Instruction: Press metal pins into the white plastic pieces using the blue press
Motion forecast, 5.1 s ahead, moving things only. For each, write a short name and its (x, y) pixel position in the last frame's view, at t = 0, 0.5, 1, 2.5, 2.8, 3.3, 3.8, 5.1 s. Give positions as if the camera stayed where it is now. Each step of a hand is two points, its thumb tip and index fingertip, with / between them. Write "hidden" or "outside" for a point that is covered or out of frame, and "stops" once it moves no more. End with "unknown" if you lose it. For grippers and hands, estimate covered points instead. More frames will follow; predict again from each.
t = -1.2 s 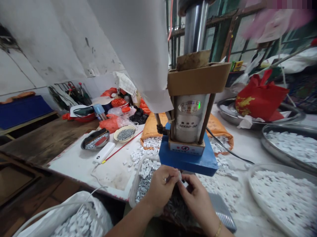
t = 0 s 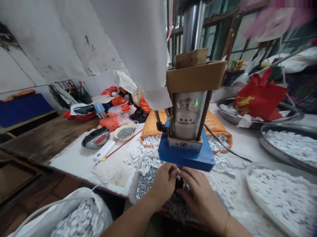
small metal pin: hidden hidden hidden (172, 192) (178, 198) (182, 197) (174, 193) hidden
left hand: (176, 170)/(179, 173) (157, 184)/(163, 185) (167, 194)/(171, 193) (170, 195)/(173, 195) (174, 200)/(180, 200) (176, 197)/(180, 201) (167, 191)/(170, 195) (179, 195)/(189, 195)
right hand: (181, 187)/(177, 174) (175, 172)/(175, 173) (175, 170)/(176, 174) (177, 195)/(174, 195) (179, 196)/(178, 202) (194, 179)/(192, 185) (190, 160)/(190, 160) (182, 191)/(184, 189)

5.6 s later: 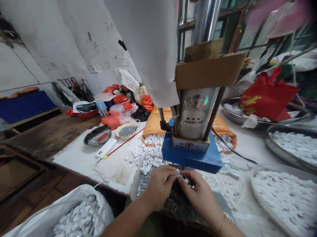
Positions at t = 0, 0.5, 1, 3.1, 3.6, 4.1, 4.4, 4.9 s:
left hand: (174, 175)/(180, 174) (178, 173)/(183, 175) (177, 178)/(182, 182) unknown
right hand: (180, 178)/(179, 176) (181, 178)/(178, 175) (213, 224)/(213, 215) (195, 184)/(195, 177) (296, 181)/(246, 171) (186, 203)/(185, 202) (186, 199)/(185, 199) (186, 197)/(185, 194)

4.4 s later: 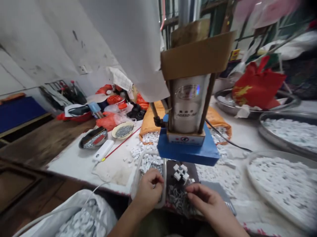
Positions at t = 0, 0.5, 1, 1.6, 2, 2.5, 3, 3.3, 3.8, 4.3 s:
small metal pin: hidden (185, 192) (185, 192) (186, 195) (186, 194) (183, 195) (174, 184) (183, 190) (178, 185) hidden
left hand: (159, 185)/(164, 187) (175, 196)/(181, 196) (180, 195)/(185, 196) (179, 195)/(184, 196) (188, 198)/(186, 195) (180, 192)/(179, 195) (174, 186)/(174, 187) (180, 189)/(180, 190) (174, 185)/(178, 188) (181, 192)/(182, 194)
right hand: (187, 193)/(186, 193) (186, 191)/(185, 188) (186, 192)/(185, 188) (186, 194)/(187, 186) (187, 196)/(186, 189) (190, 151)/(189, 152) (196, 152)/(193, 153) (192, 154)/(188, 153) (201, 165)/(201, 164) (188, 195)/(181, 190)

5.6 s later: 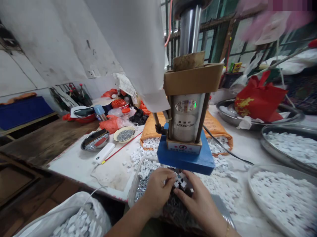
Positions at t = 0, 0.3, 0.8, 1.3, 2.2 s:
white plastic linked-block assembly: (180, 181) (181, 182) (182, 182) (183, 183) (181, 192)
left hand: (173, 178)/(178, 178) (175, 177)/(179, 179) (177, 180)/(184, 181) (176, 183)/(179, 183) (177, 191)/(178, 189)
right hand: (179, 187)/(179, 175) (178, 186)/(176, 175) (180, 189)/(179, 176) (210, 228)/(208, 217) (183, 186)/(183, 193)

